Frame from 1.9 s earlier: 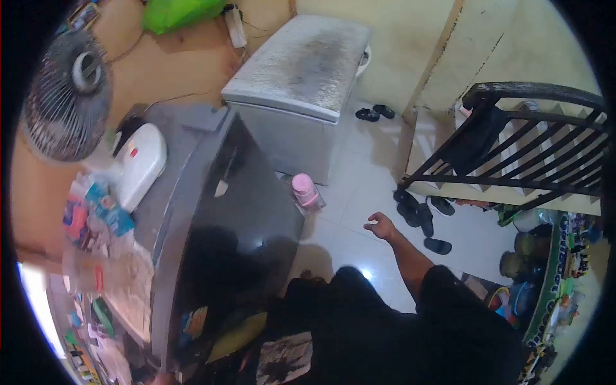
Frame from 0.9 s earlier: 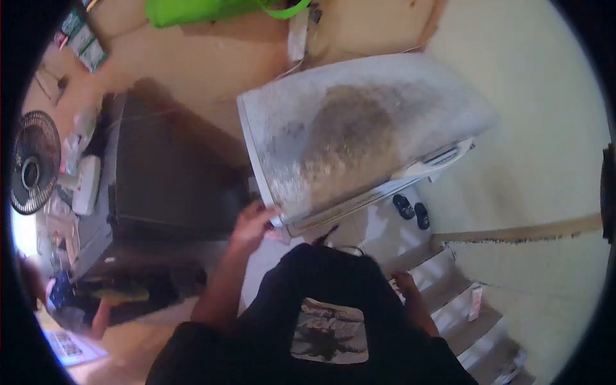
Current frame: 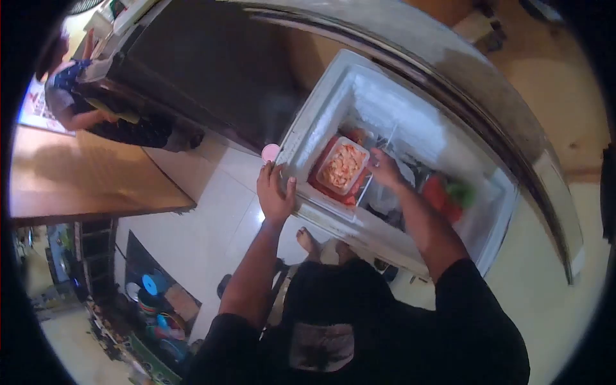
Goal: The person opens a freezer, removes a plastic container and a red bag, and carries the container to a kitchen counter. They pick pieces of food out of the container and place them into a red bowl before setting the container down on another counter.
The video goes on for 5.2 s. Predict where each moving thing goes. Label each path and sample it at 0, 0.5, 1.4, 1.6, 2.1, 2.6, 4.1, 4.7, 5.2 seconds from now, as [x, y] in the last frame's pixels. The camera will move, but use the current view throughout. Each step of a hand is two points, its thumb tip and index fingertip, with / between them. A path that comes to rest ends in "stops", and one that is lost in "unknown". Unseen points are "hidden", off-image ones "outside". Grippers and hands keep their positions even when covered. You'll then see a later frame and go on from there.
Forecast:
clear container of orange food pieces: [343, 166] [340, 165] [438, 251] [437, 275] [440, 278] [436, 283] [430, 277] [434, 280] [436, 279]
red plastic bag: [333, 191] [333, 191] [343, 169] [344, 169] [341, 168] [343, 168] [346, 163] [344, 166] [353, 163]
left hand: [293, 177]/[281, 164] [288, 174]/[276, 162] [330, 186]/[329, 180] [331, 178]/[329, 175] [324, 178]/[321, 176] [329, 174]/[331, 158] [337, 190]/[327, 176] [342, 198]/[336, 188] [352, 191]/[348, 178]
right hand: [367, 163]/[372, 148] [360, 158]/[358, 140] [461, 256]/[466, 248] [457, 280]/[461, 273] [461, 283]/[463, 276] [457, 284]/[458, 279] [453, 275]/[454, 268] [456, 279]/[456, 273] [458, 277]/[458, 271]

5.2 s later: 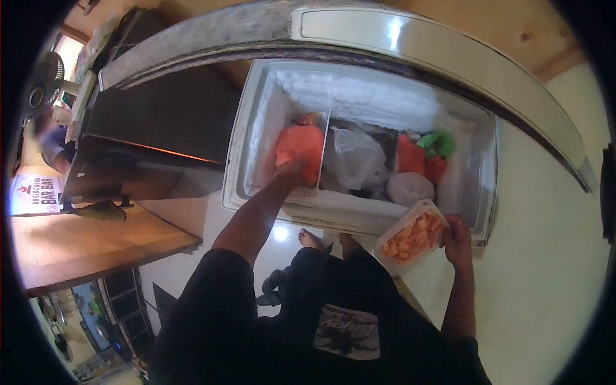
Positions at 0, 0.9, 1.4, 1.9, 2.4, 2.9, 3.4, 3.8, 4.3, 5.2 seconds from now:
white chest freezer lid: [351, 34] [351, 34] [351, 34] [351, 34] [351, 34] [357, 24] [375, 137] stops
clear container of orange food pieces: [412, 237] [411, 240] [391, 211] [304, 147] [300, 164] [209, 219] hidden hidden hidden hidden
red plastic bag: [300, 151] [301, 156] [289, 147] [190, 190] [140, 257] [104, 311] [78, 358] [236, 179] [343, 144] [360, 157]
left hand: [309, 177]/[303, 166] [292, 143]/[291, 141] [270, 137]/[272, 129] [147, 204]/[156, 179] [127, 302]/[122, 285] [78, 329]/[65, 312] [53, 317]/[43, 293] [166, 160]/[172, 126] [357, 206]/[357, 187] [299, 132]/[304, 124]
right hand: [446, 228]/[443, 221] [445, 232]/[442, 223] [422, 195]/[420, 186] [325, 126]/[322, 118] [307, 142]/[306, 135] [376, 145]/[390, 98] [358, 269]/[358, 248] [362, 241]/[363, 225] [410, 150]/[372, 143] [363, 195]/[361, 188]

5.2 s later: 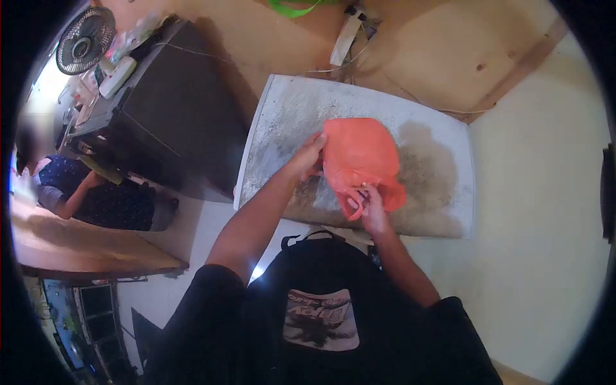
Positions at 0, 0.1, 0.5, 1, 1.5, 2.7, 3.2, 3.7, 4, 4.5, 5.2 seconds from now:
red plastic bag: [361, 162] [360, 160] [363, 159] [351, 158] [374, 161] [459, 184] [459, 184] [459, 184] hidden hidden hidden
clear container of pale food chunks: [360, 193] [365, 191] [372, 192] [419, 221] [439, 205] [430, 200] [443, 204] [440, 204] [431, 212] [392, 182] [394, 173]
left hand: [327, 136]/[323, 135] [331, 131]/[335, 133] [339, 123]/[342, 126] [337, 121]/[336, 124] [359, 156]/[375, 131] [423, 226]/[397, 187] [429, 231]/[398, 188] [435, 232]/[391, 209] [434, 233]/[390, 225] [405, 210]/[359, 214] [409, 211]/[359, 205]
right hand: [367, 185]/[363, 183] [367, 181]/[365, 176] [391, 191]/[390, 180] [456, 228]/[450, 216] [458, 224]/[457, 214] [461, 217]/[454, 196] [441, 204]/[436, 160] [438, 215]/[431, 175] [443, 221]/[434, 200] [466, 209]/[459, 204] [488, 221]/[482, 219]

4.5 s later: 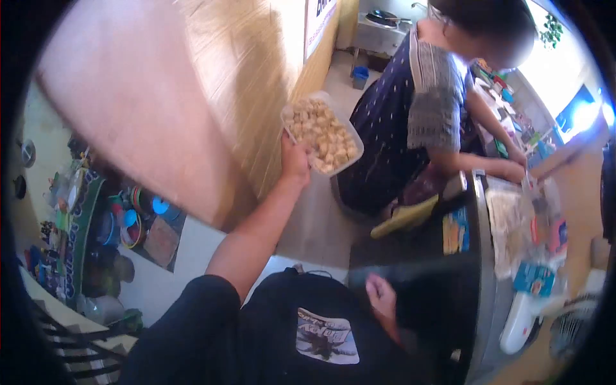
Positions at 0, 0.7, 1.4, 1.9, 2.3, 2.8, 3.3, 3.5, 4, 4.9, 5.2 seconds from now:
clear container of pale food chunks: [321, 134] [318, 116] [321, 118] [343, 65] [372, 46] [377, 30] [445, 41] [457, 50] [452, 44] [474, 61] [471, 59]
small clear jar with white lid: hidden hidden hidden hidden [507, 97] [507, 97] [507, 97] [507, 97] [507, 97] [510, 106] [510, 110]
left hand: [309, 145]/[296, 125] [304, 130]/[296, 110] [311, 124]/[312, 113] [335, 67]/[335, 65] [363, 42]/[368, 45] [370, 26]/[373, 30] [441, 37]/[442, 41] [454, 46]/[453, 49] [452, 41]/[447, 43] [476, 59]/[468, 57] [474, 58]/[465, 55]
right hand: [367, 287]/[369, 279] [379, 361]/[381, 358] [373, 360]/[375, 356] [369, 258]/[372, 262] [385, 163]/[385, 173] [442, 89]/[447, 96] [494, 109]/[496, 118] [509, 113]/[512, 122] [507, 84]/[514, 85] [514, 97]/[517, 94] [502, 87]/[504, 84]

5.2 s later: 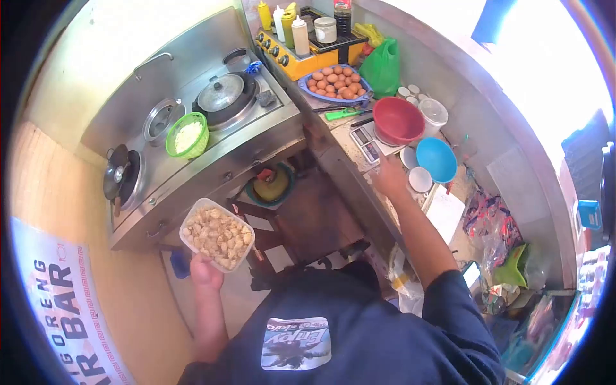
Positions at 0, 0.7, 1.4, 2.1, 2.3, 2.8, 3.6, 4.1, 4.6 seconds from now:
clear container of pale food chunks: [218, 235] [230, 242] [220, 240] [213, 251] [229, 240] [261, 226] [247, 260] [244, 268] [242, 262]
left hand: [208, 257]/[205, 231] [226, 265]/[222, 241] [216, 263]/[212, 241] [212, 275]/[206, 255] [226, 266]/[219, 242] [258, 249]/[237, 222] [248, 275]/[219, 263] [248, 284]/[219, 273] [250, 285]/[228, 269]
right hand: [373, 175]/[383, 155] [357, 160]/[365, 145] [361, 165]/[367, 150] [390, 140]/[391, 129] [386, 140]/[387, 129] [258, 230]/[234, 204] [250, 269]/[212, 253] [243, 274]/[221, 265] [246, 272]/[236, 270]

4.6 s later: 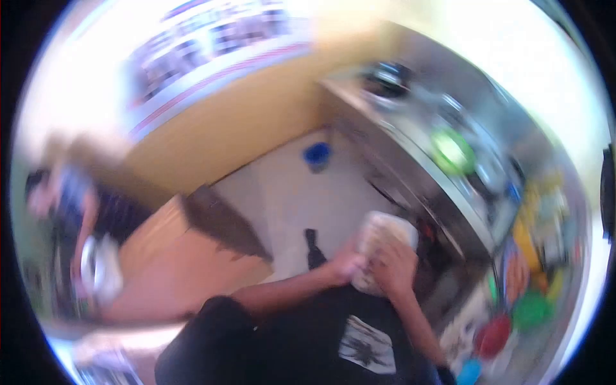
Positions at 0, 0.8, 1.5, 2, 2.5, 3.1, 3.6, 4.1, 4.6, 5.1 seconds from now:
clear container of pale food chunks: [384, 252] [430, 292] [410, 265] [398, 257] [368, 262] [359, 256] [351, 259] [344, 262] [348, 262] [349, 260]
left hand: [364, 264]/[371, 236] [411, 291]/[432, 274] [396, 264]/[408, 257] [379, 255]/[392, 251] [348, 270]/[358, 233] [345, 268]/[340, 229] [336, 272]/[334, 231] [331, 274]/[324, 235] [336, 273]/[328, 235] [336, 270]/[330, 233]
right hand: [378, 259]/[380, 250] [426, 299]/[429, 297] [501, 335]/[499, 337] [500, 322]/[505, 319] [360, 259]/[375, 227] [353, 260]/[356, 223] [345, 260]/[349, 219] [340, 263]/[336, 220] [343, 264]/[342, 220] [342, 262]/[342, 220]

